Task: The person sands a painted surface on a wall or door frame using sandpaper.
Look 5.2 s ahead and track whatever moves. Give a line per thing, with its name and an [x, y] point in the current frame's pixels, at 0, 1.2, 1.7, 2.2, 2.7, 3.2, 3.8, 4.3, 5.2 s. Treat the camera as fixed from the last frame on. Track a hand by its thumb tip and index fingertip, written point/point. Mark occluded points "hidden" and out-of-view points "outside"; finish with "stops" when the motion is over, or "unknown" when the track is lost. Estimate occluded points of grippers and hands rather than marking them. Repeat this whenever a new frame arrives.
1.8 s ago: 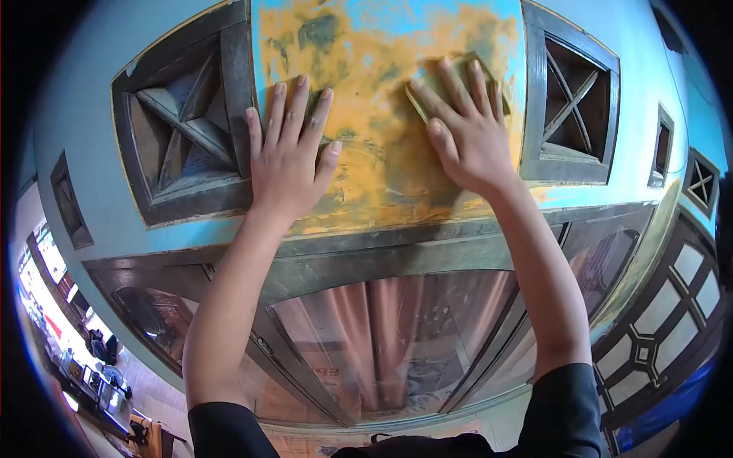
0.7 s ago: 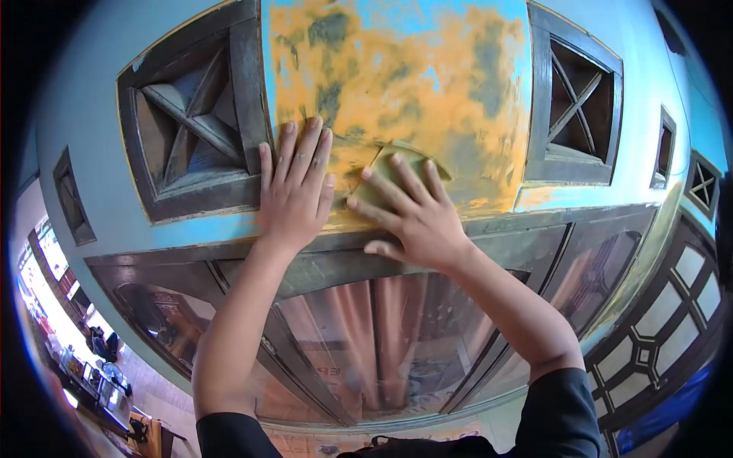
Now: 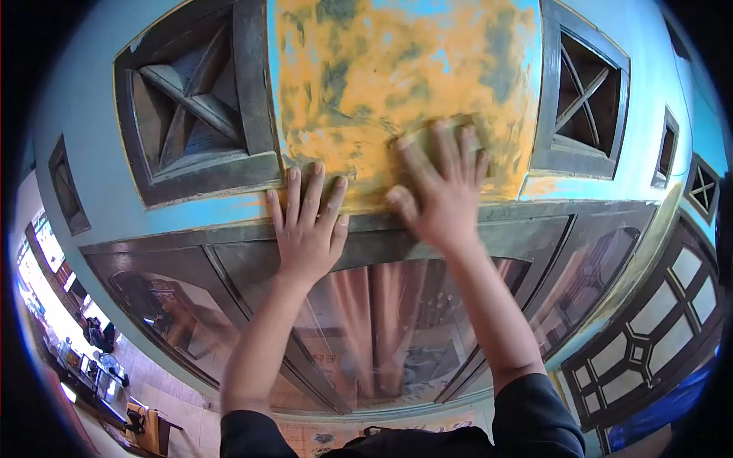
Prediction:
yellow-green folded sandpaper: [442, 156] [532, 204] [585, 200] [558, 204] [576, 204] [546, 208] [562, 206] [569, 212] [543, 215]
left hand: [339, 216]/[338, 177] [422, 222]/[436, 184] [495, 195]/[514, 159] unknown
right hand: [393, 186]/[403, 141] [494, 225]/[515, 192] [548, 199]/[574, 177] [516, 232]/[533, 198] [540, 206]/[564, 183] [503, 230]/[523, 196] [516, 215]/[540, 188] [534, 210]/[557, 190] [497, 235]/[518, 201]

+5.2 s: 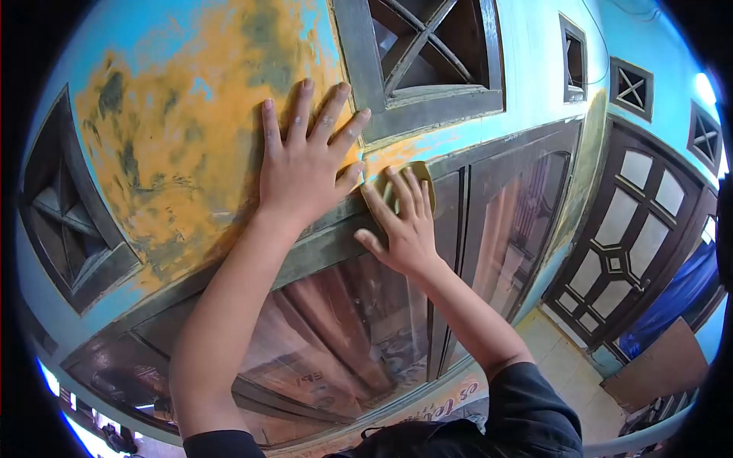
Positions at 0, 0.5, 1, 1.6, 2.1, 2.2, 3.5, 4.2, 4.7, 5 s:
yellow-green folded sandpaper: [407, 189] [326, 134] [257, 134] [323, 197] [281, 238] [343, 198] [325, 210] [323, 207] [306, 206] [347, 164]
left hand: [356, 162]/[365, 112] [185, 180]/[176, 129] [177, 229]/[160, 183] [216, 287]/[186, 257] [217, 288]/[186, 260] [215, 296]/[185, 266] [229, 295]/[194, 264] unknown
right hand: [359, 230]/[365, 186] [297, 196]/[287, 137] [229, 208]/[217, 144] [279, 230]/[291, 181] [265, 298]/[247, 258] [298, 245]/[298, 199] [281, 249]/[292, 199] [286, 250]/[290, 201] [287, 255]/[271, 212] [305, 207]/[310, 154]

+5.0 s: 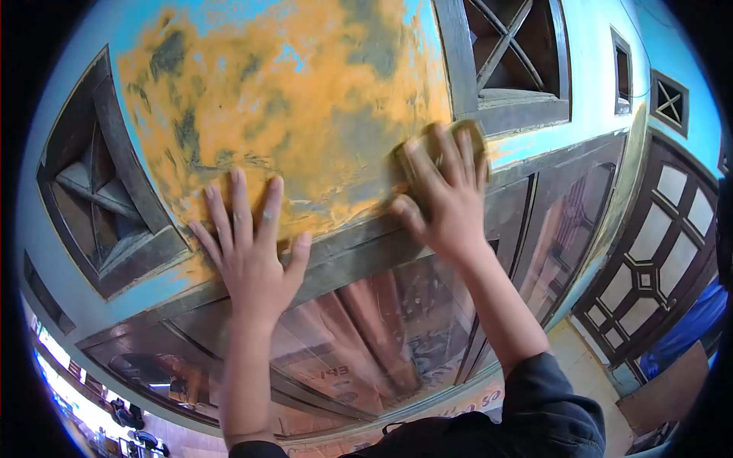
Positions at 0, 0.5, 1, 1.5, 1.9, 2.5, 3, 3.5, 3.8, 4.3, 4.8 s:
yellow-green folded sandpaper: [443, 160] [414, 134] [405, 142] [395, 103] [304, 105] [268, 24] outside [332, 100] outside outside [217, 1]
left hand: [298, 232]/[275, 178] [236, 149]/[220, 93] [256, 153]/[238, 93] [275, 159]/[247, 99] [350, 266]/[337, 157] [306, 91]/[316, 26] outside [343, 178]/[362, 90] [355, 60]/outside outside [349, 11]/outside
right hand: [392, 201]/[405, 146] [374, 195]/[369, 133] [382, 190]/[371, 124] [357, 176]/[332, 122] [342, 164]/[329, 154] [385, 98]/[366, 73] [374, 82]/[364, 41] [403, 59]/[413, 2] [406, 55]/[419, 1] [411, 51]/[417, 3] [394, 56]/[406, 12]

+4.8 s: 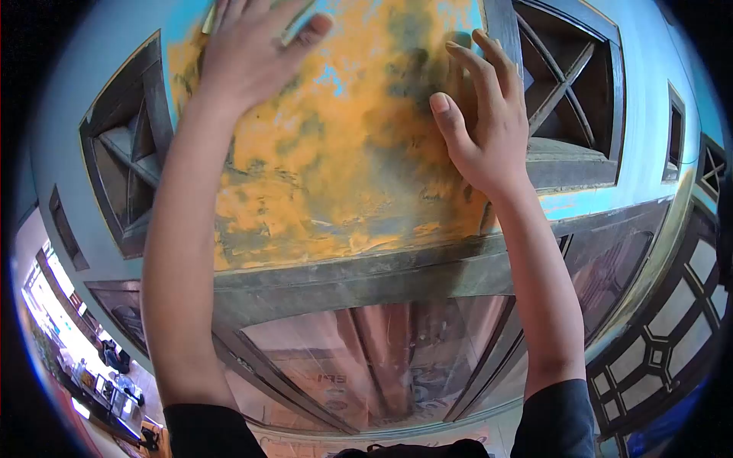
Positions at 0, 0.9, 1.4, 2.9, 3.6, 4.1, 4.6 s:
yellow-green folded sandpaper: [258, 14] [264, 30] [317, 45] [408, 25] [331, 113] [312, 186] [294, 216]
left hand: [388, 42]/outside [348, 86]/[332, 14] [388, 120]/[390, 47] [441, 97]/[459, 25] [360, 189]/[385, 116] [348, 256]/[359, 194] [329, 276]/[327, 220]
right hand: [435, 95]/[454, 47] [442, 92]/[452, 51] [457, 94]/[449, 54] [485, 91]/[509, 39] [467, 93]/[484, 40] [459, 93]/[474, 42] [455, 108]/[456, 69]

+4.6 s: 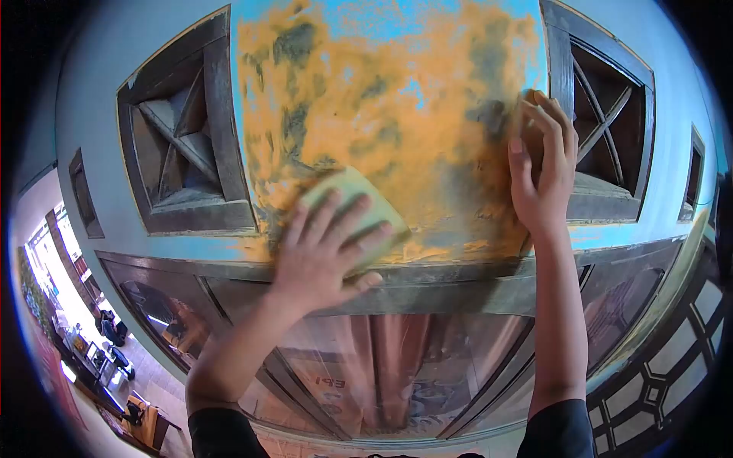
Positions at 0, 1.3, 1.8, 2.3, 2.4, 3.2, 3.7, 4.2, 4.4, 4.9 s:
yellow-green folded sandpaper: [349, 218] [218, 259] [200, 240] [208, 221] [225, 252] [213, 259] [202, 254] [196, 250] [214, 251] [226, 262]
left hand: [375, 280]/[383, 226] [266, 284]/[222, 244] [230, 262]/[212, 231] [231, 249]/[228, 219] [245, 281]/[244, 253] [235, 276]/[226, 250] [230, 268]/[216, 240] [220, 262]/[207, 233] [235, 270]/[220, 240] [252, 284]/[241, 251]
right hand: [519, 138]/[525, 104] [432, 282]/[466, 248] [431, 281]/[465, 248] [379, 263]/[408, 218] [382, 260]/[412, 218] [351, 254]/[371, 214] [356, 257]/[376, 220] [357, 257]/[375, 223] [359, 256]/[375, 221] [364, 263]/[377, 230]

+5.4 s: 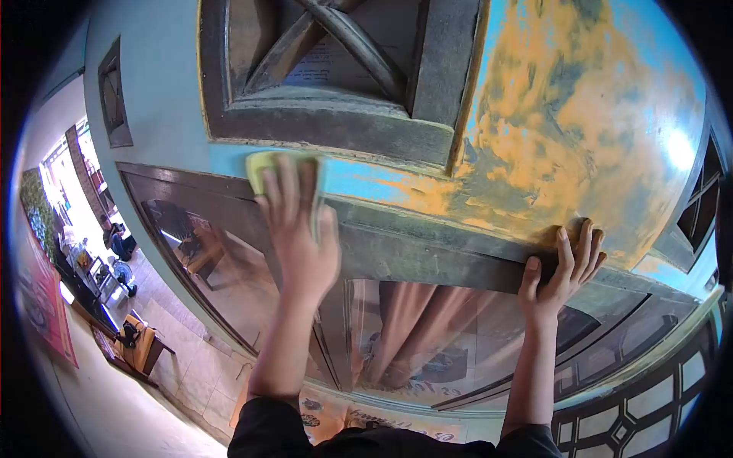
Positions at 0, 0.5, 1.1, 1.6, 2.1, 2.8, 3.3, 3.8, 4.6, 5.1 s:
yellow-green folded sandpaper: [286, 183] [326, 199] [285, 170] [305, 163] [324, 183] [495, 267] [514, 260] [506, 216] [540, 119] [500, 113]
left hand: [328, 203]/[307, 161] [351, 233]/[350, 187] [331, 190]/[309, 146] [338, 194]/[323, 146] [372, 212]/[351, 161] [482, 310]/[499, 306] [470, 298]/[480, 297] [431, 179]/[425, 152] [423, 215]/[411, 157] [418, 223]/[410, 168]

